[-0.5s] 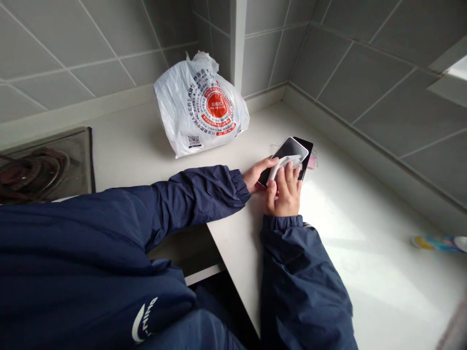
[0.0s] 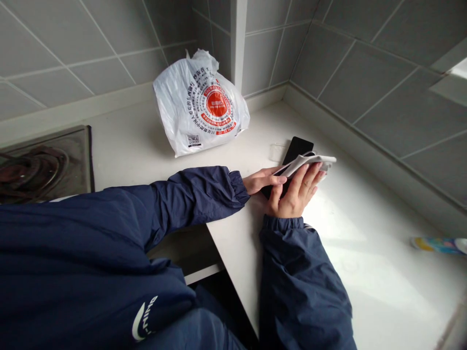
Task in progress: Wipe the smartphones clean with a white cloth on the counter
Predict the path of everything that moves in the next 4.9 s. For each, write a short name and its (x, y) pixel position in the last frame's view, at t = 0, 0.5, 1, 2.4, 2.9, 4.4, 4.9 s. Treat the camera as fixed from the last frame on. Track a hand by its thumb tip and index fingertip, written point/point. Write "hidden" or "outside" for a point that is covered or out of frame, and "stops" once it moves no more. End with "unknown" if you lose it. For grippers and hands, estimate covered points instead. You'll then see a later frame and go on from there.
pink smartphone: (289, 174) (280, 160) (276, 157) hidden (278, 162) stops
white cloth: (309, 163) (276, 169) (274, 176) (308, 164) (265, 177) (263, 180) (271, 176)
left hand: (287, 180)/(304, 172) (269, 152)/(292, 161) (259, 142)/(291, 150) unknown
right hand: (276, 183)/(308, 164) (265, 187)/(273, 168) (267, 187)/(270, 171) (278, 183)/(306, 164) (255, 190)/(253, 179) (251, 190)/(251, 178) (262, 186)/(260, 174)

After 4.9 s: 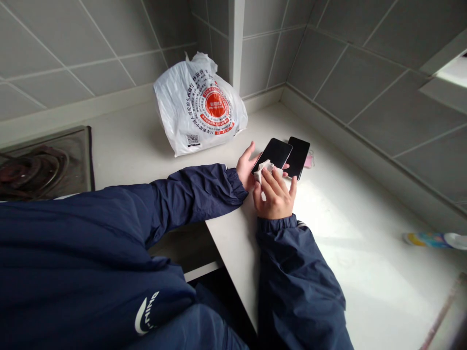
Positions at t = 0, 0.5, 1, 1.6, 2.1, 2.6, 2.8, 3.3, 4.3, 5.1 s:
pink smartphone: (272, 159) (280, 161) (278, 163) (281, 162) (276, 170) (284, 158) (277, 151) (291, 156) (276, 158) (272, 161)
white cloth: (269, 174) (264, 170) (283, 162) (278, 166) (295, 163) (282, 167) (273, 172) (296, 179) (288, 188) (310, 180)
left hand: (255, 144)/(285, 154) (259, 148)/(290, 160) (262, 148)/(288, 151) (261, 147)/(289, 154) (267, 149)/(293, 156) (273, 157)/(289, 158) (272, 151)/(281, 143) (268, 146)/(282, 149) (261, 145)/(289, 148) (262, 149)/(287, 156)
right hand: (259, 184)/(257, 173) (252, 185)/(260, 166) (265, 181)/(279, 163) (268, 182)/(274, 167) (277, 180)/(291, 163) (264, 184)/(276, 166) (263, 185)/(271, 167) (284, 179)/(291, 168) (284, 175)/(283, 177) (326, 184)/(309, 175)

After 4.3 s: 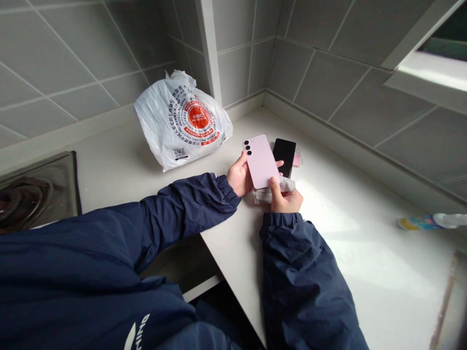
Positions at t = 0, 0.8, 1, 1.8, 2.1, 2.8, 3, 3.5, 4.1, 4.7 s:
pink smartphone: (261, 161) (258, 165) (256, 161) (250, 161) (252, 162) (259, 160) (265, 163) (274, 169) (267, 180) (262, 183)
white cloth: (277, 190) (296, 179) (257, 176) (254, 178) (255, 178) (256, 174) (256, 173) (266, 171) (288, 170) (278, 168)
left hand: (245, 151)/(272, 150) (247, 154)/(272, 158) (246, 155)/(269, 156) (235, 150)/(261, 151) (235, 149)/(263, 152) (244, 151)/(274, 159) (253, 160)/(279, 164) (260, 165)/(279, 162) (261, 170)/(281, 175) (263, 170)/(283, 170)
right hand: (271, 177)/(271, 179) (311, 181)/(295, 174) (251, 190)/(255, 171) (243, 192)/(246, 175) (248, 197)/(250, 175) (243, 190)/(251, 171) (242, 191)/(248, 170) (249, 187)/(267, 164) (267, 182)/(295, 163) (260, 186)/(276, 162)

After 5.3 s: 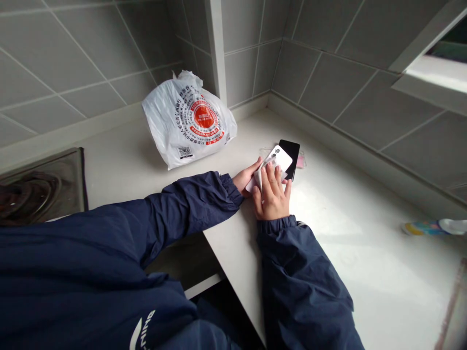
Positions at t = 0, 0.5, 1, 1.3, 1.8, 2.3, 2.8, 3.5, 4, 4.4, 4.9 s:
pink smartphone: (271, 168) (269, 182) (274, 175) (269, 176) (266, 186) (264, 184) (264, 183) (271, 172) (263, 162) (258, 162) (269, 168)
white cloth: (266, 175) (286, 170) (270, 174) (281, 171) (287, 168) (281, 168) (280, 169) (269, 173) (254, 177) (255, 177) (271, 173)
left hand: (261, 161)/(286, 166) (267, 169)/(285, 175) (265, 165)/(286, 167) (264, 164)/(283, 170) (268, 172)/(287, 180) (267, 170)/(285, 175) (266, 168)/(282, 170) (263, 163)/(283, 168) (253, 154)/(280, 166) (248, 151)/(275, 162) (259, 159)/(281, 161)
right hand: (256, 189)/(262, 168) (270, 186)/(291, 164) (257, 188)/(265, 167) (266, 186)/(277, 166) (271, 187)/(288, 164) (264, 186)/(275, 164) (265, 187)/(274, 164) (259, 187)/(267, 166) (244, 192)/(244, 175) (247, 190)/(247, 176) (249, 188)/(267, 166)

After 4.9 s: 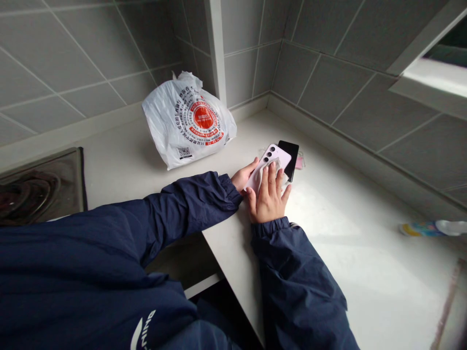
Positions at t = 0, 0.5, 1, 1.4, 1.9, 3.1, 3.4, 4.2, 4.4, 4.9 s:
pink smartphone: (268, 168) (265, 182) (266, 185) (263, 188) (274, 171) (266, 180) (264, 182) (264, 172) (262, 168) (258, 168)
white cloth: (270, 174) (285, 172) (291, 171) (286, 168) (260, 174) (261, 171) (277, 169) (272, 173) (261, 175) (249, 183)
left hand: (259, 160)/(280, 162) (264, 169)/(280, 173) (266, 171)/(283, 176) (268, 175)/(284, 178) (254, 157)/(282, 169) unknown
right hand: (248, 188)/(266, 167) (262, 185)/(287, 165) (268, 184)/(294, 165) (267, 184)/(289, 162) (247, 188)/(253, 168) (247, 189)/(254, 169) (263, 187)/(267, 165) (260, 186)/(267, 168) (253, 188)/(255, 173) (239, 195)/(239, 181)

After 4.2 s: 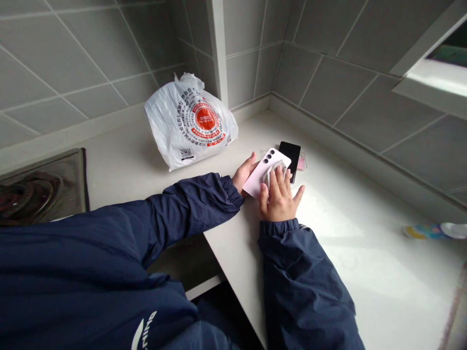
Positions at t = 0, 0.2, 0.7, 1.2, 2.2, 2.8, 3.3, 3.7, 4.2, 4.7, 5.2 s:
pink smartphone: (266, 173) (264, 169) (260, 169) (258, 169) (264, 170) (266, 171) (267, 191) (266, 192) (274, 174) (263, 167) (268, 159)
white cloth: (274, 174) (264, 176) (251, 184) (257, 180) (255, 184) (263, 178) (289, 171) (284, 169) (257, 179) (269, 180) (266, 188)
left hand: (255, 155)/(279, 160) (250, 153)/(277, 159) (246, 151)/(275, 161) (243, 151)/(272, 156) (253, 159)/(277, 162) (257, 161)/(279, 162) (275, 178)/(291, 171) (272, 179)/(284, 184) (259, 158)/(281, 167) (256, 157)/(276, 158) (275, 160)/(278, 142)
right hand: (262, 187)/(269, 169) (255, 189)/(257, 174) (241, 196)/(241, 182) (247, 191)/(249, 178) (250, 191)/(246, 186) (252, 189)/(259, 173) (273, 184)/(296, 165) (275, 179)/(289, 157) (248, 191)/(248, 174) (269, 187)/(267, 182) (277, 184)/(270, 190)

